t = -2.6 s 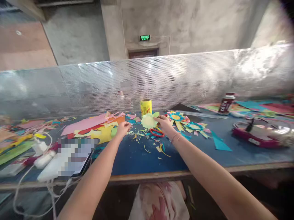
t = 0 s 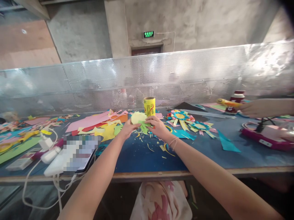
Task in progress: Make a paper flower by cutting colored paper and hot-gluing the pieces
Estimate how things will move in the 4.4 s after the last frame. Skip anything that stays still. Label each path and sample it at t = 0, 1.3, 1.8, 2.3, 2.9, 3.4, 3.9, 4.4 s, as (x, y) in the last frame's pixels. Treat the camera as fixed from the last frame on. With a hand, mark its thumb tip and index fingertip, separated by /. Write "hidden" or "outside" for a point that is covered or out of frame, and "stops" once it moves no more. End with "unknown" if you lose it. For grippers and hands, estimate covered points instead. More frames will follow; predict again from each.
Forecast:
pale green paper flower cutout: (138, 118) (143, 134) (145, 134) stops
green paper leaf cutout: (144, 127) (141, 138) (144, 140) (146, 139) (150, 140) stops
yellow hot glue gun: (231, 104) (224, 126) (222, 100) (190, 96) (163, 127) (162, 128) (161, 129) (162, 131)
left hand: (143, 125)/(139, 118) (142, 134)/(139, 128) (143, 137)/(142, 132) (146, 137)/(144, 134) (145, 140)/(145, 138) stops
right hand: (148, 125)/(144, 124) (224, 113)/(233, 117) (224, 111)/(230, 108) (186, 108)/(188, 106) (163, 132)/(167, 127) (162, 134)/(166, 130) (163, 134)/(165, 133) (164, 137)/(166, 134)

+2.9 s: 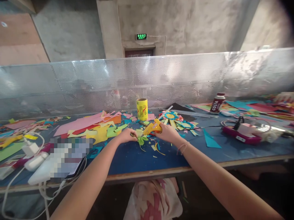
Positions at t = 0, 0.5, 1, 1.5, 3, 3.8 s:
right hand: (154, 132)/(158, 127) (154, 134)/(157, 130) (154, 135)/(156, 133) (155, 137)/(157, 134) (158, 131)/(161, 128) (157, 134)/(158, 128)

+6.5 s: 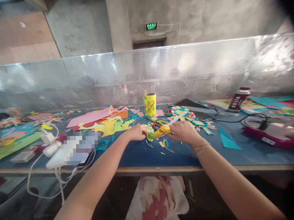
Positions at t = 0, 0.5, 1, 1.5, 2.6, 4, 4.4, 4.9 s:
yellow hot glue gun: (162, 131) (166, 124) (164, 125) stops
left hand: (142, 136)/(147, 138) (143, 136)/(150, 137) (143, 136)/(150, 138) (147, 135)/(151, 135) (146, 136)/(150, 137) (150, 138)/(149, 135) stops
right hand: (169, 131)/(170, 129) (171, 126)/(174, 122) (170, 129)/(172, 124) stops

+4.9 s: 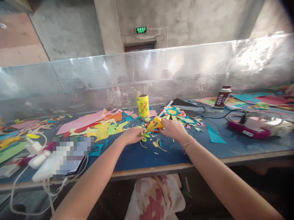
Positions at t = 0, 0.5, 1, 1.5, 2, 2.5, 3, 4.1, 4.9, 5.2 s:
yellow hot glue gun: (155, 125) (155, 124) (155, 124) (155, 125) (156, 125) (159, 122) (159, 121) (161, 118) stops
right hand: (161, 128)/(162, 123) (161, 128)/(162, 123) (161, 128)/(161, 123) (162, 128)/(163, 123) (164, 127)/(163, 123) (165, 126)/(167, 122) (164, 126)/(167, 122) (162, 124)/(168, 118) stops

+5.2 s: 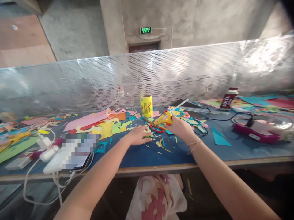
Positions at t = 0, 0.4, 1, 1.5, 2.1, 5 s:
yellow hot glue gun: (164, 119) (164, 121) (165, 119) (165, 119) (169, 125) hidden
left hand: (151, 139)/(152, 135) (151, 142)/(153, 135) (150, 141)/(151, 134) (151, 141)/(150, 138) (100, 150)/(107, 144) (66, 154)/(64, 147)
right hand: (164, 125)/(171, 117) (163, 125)/(171, 119) (165, 124)/(172, 120) (166, 123)/(172, 120) (174, 122)/(175, 121) unknown

